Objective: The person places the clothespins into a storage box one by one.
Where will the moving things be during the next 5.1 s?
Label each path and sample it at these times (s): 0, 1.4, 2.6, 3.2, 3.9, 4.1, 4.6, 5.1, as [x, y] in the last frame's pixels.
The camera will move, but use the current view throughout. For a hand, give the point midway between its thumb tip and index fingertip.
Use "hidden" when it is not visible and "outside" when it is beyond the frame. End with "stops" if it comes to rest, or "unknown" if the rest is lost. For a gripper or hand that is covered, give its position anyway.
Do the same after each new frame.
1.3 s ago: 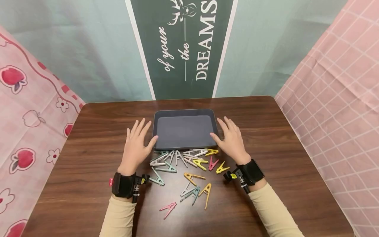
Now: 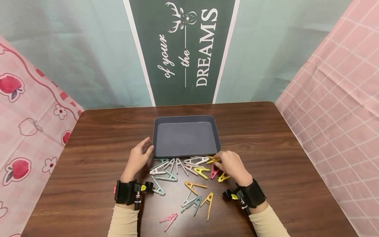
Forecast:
yellow clothespin: [213, 160] [214, 161] [213, 153] [209, 147] [207, 145] [207, 146] stops
right hand: [218, 163] [220, 163] [219, 157] [216, 150] [212, 147] stops

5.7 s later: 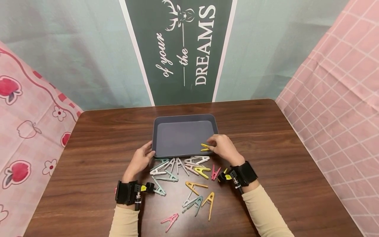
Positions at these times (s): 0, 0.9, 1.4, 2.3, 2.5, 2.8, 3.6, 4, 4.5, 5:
dark pink clothespin: [215, 172] [215, 172] [215, 172] [215, 174] [215, 174] [215, 173] [213, 171] [213, 170] [213, 170] [210, 161]
right hand: [212, 147] [212, 155] [216, 163] [218, 168] [219, 169] [221, 171] [222, 171] [222, 170] [223, 167] [219, 161]

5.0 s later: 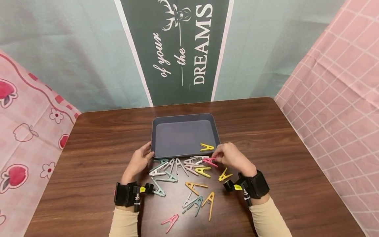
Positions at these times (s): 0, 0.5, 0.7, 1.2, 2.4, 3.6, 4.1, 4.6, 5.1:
dark pink clothespin: [210, 161] [208, 149] [208, 145] [208, 139] stops
right hand: [219, 161] [217, 149] [216, 146] [216, 140] [214, 140] [217, 146] [220, 159] [227, 170] [230, 175]

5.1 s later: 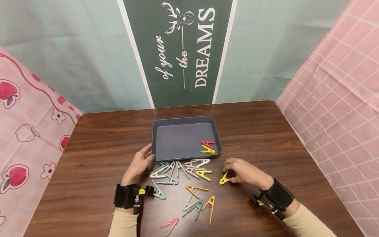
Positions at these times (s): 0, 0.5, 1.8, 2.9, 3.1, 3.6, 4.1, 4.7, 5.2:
yellow clothespin: [224, 179] [225, 179] [216, 167] [208, 145] [209, 143] [208, 139] stops
right hand: [231, 179] [232, 180] [224, 170] [217, 148] [216, 146] [215, 142] [213, 140] stops

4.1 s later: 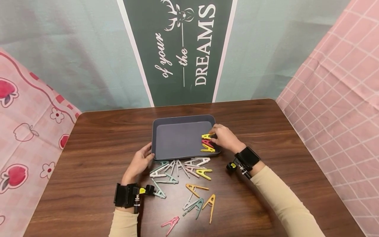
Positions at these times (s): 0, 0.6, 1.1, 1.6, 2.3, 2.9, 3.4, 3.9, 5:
right hand: [214, 139] [213, 138] [213, 138] [214, 138] [214, 148] [213, 159] [212, 168] [210, 175] [209, 179]

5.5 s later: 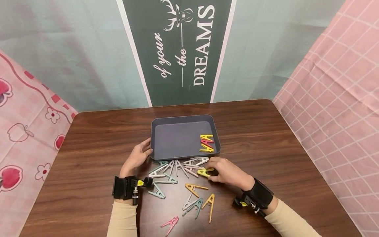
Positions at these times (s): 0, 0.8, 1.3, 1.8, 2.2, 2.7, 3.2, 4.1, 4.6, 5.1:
lemon-yellow clothespin: [204, 172] [201, 160] [202, 151] [203, 141] [205, 134] stops
right hand: [211, 177] [210, 164] [209, 155] [209, 144] [210, 136] stops

